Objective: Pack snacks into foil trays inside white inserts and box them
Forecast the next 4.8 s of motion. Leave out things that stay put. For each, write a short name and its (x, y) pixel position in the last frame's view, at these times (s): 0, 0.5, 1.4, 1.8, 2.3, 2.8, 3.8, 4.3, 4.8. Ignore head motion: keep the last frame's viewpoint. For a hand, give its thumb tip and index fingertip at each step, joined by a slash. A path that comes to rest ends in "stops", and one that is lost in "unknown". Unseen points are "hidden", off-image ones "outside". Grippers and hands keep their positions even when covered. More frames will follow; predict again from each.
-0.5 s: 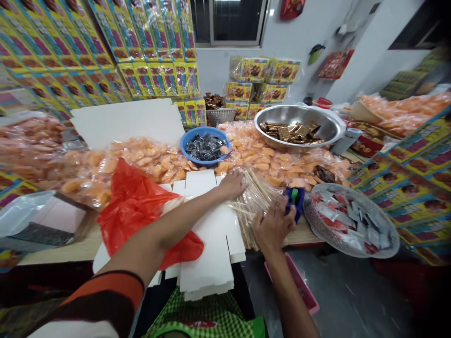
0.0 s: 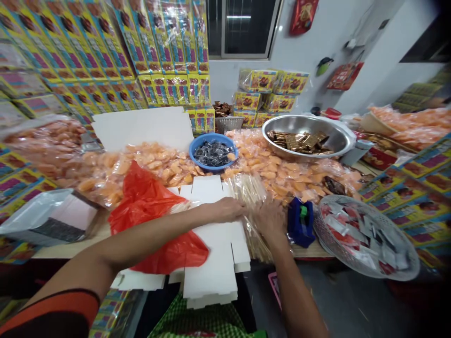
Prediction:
large pile of wrapped chopsticks: (254, 211) (256, 218) (257, 212) (257, 210) (259, 215) (259, 212) (259, 219) stops
left hand: (241, 220)/(244, 217) (254, 200)/(254, 191) (239, 184)/(244, 182) (238, 156)/(242, 154) (252, 197)/(254, 192) (270, 204)/(274, 199) (269, 214)/(270, 197) (270, 214)/(269, 204) (271, 213)/(272, 199)

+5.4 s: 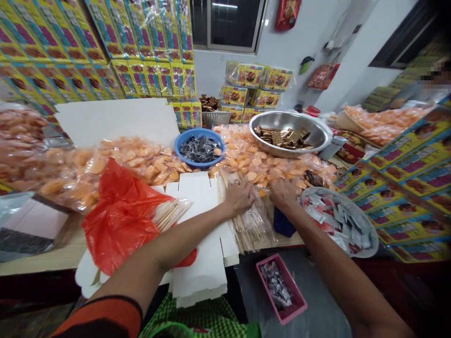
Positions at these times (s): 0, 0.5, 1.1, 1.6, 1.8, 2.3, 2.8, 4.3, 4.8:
red plastic bag: (123, 218) (123, 218) (123, 218) (123, 218) (123, 218) (123, 218) (123, 218) hidden (51, 221)
large pile of wrapped chopsticks: (247, 216) (248, 216) (247, 217) (250, 220) (249, 220) (249, 218) (237, 221) stops
left hand: (254, 194)/(252, 188) (251, 196)/(250, 190) (253, 197)/(250, 194) (253, 198)/(250, 197) (252, 198)/(251, 197) (254, 198)/(254, 192) (190, 182)/(197, 182) unknown
right hand: (274, 188)/(274, 186) (271, 183)/(267, 180) (264, 188)/(260, 184) (251, 188)/(252, 184) (248, 189)/(250, 186) (266, 189)/(259, 186) (253, 204)/(244, 198) unknown

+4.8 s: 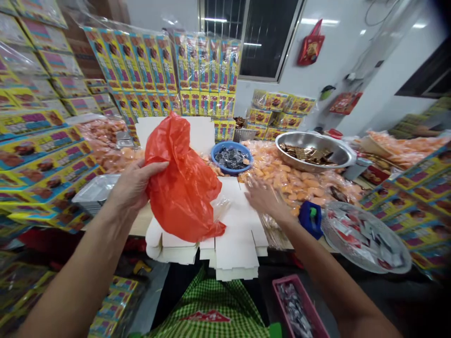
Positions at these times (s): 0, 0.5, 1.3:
red plastic bag: (182, 183) (212, 166) (138, 136)
left hand: (170, 169)/(168, 161) (204, 138)/(204, 136) (110, 102)/(109, 94)
right hand: (250, 195)/(250, 186) (234, 165)/(226, 147) unknown

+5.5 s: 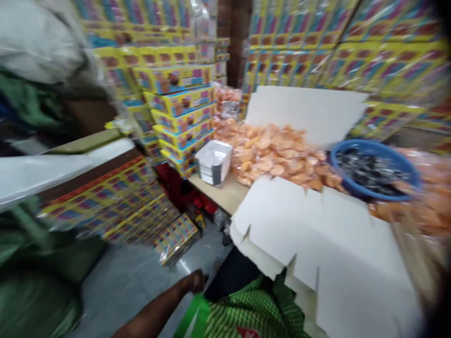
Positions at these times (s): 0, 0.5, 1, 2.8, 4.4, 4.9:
yellow printed box blank, white inside: (324, 244) (324, 244) (324, 244) (310, 245) (344, 253) (350, 237)

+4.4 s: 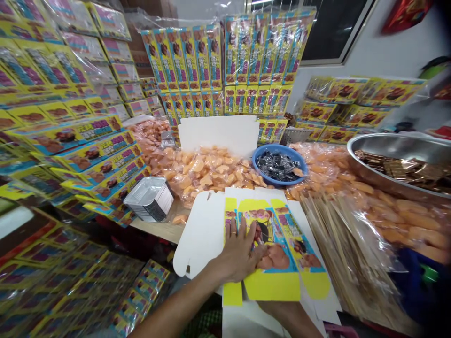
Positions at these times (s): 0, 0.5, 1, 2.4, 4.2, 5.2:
yellow printed box blank, white inside: (268, 246) (266, 230) (240, 225) (249, 210) (272, 220) (259, 215)
left hand: (269, 245)/(255, 221) (251, 269)/(246, 231) (224, 269)/(223, 231) (231, 219)/(216, 213) (214, 211)/(221, 207) (226, 242)/(224, 217)

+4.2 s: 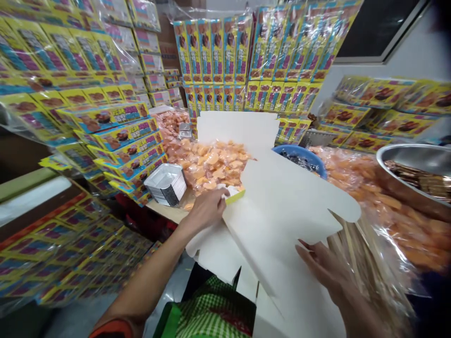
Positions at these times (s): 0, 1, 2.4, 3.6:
yellow printed box blank, white inside: (282, 221) (269, 214) (296, 215) (259, 201)
left hand: (226, 203)/(233, 200) (235, 233)/(236, 210) (252, 234)/(242, 226) (242, 229)/(225, 187)
right hand: (298, 243)/(300, 250) (264, 221)/(266, 220) (257, 243)/(245, 238) (285, 249)/(275, 252)

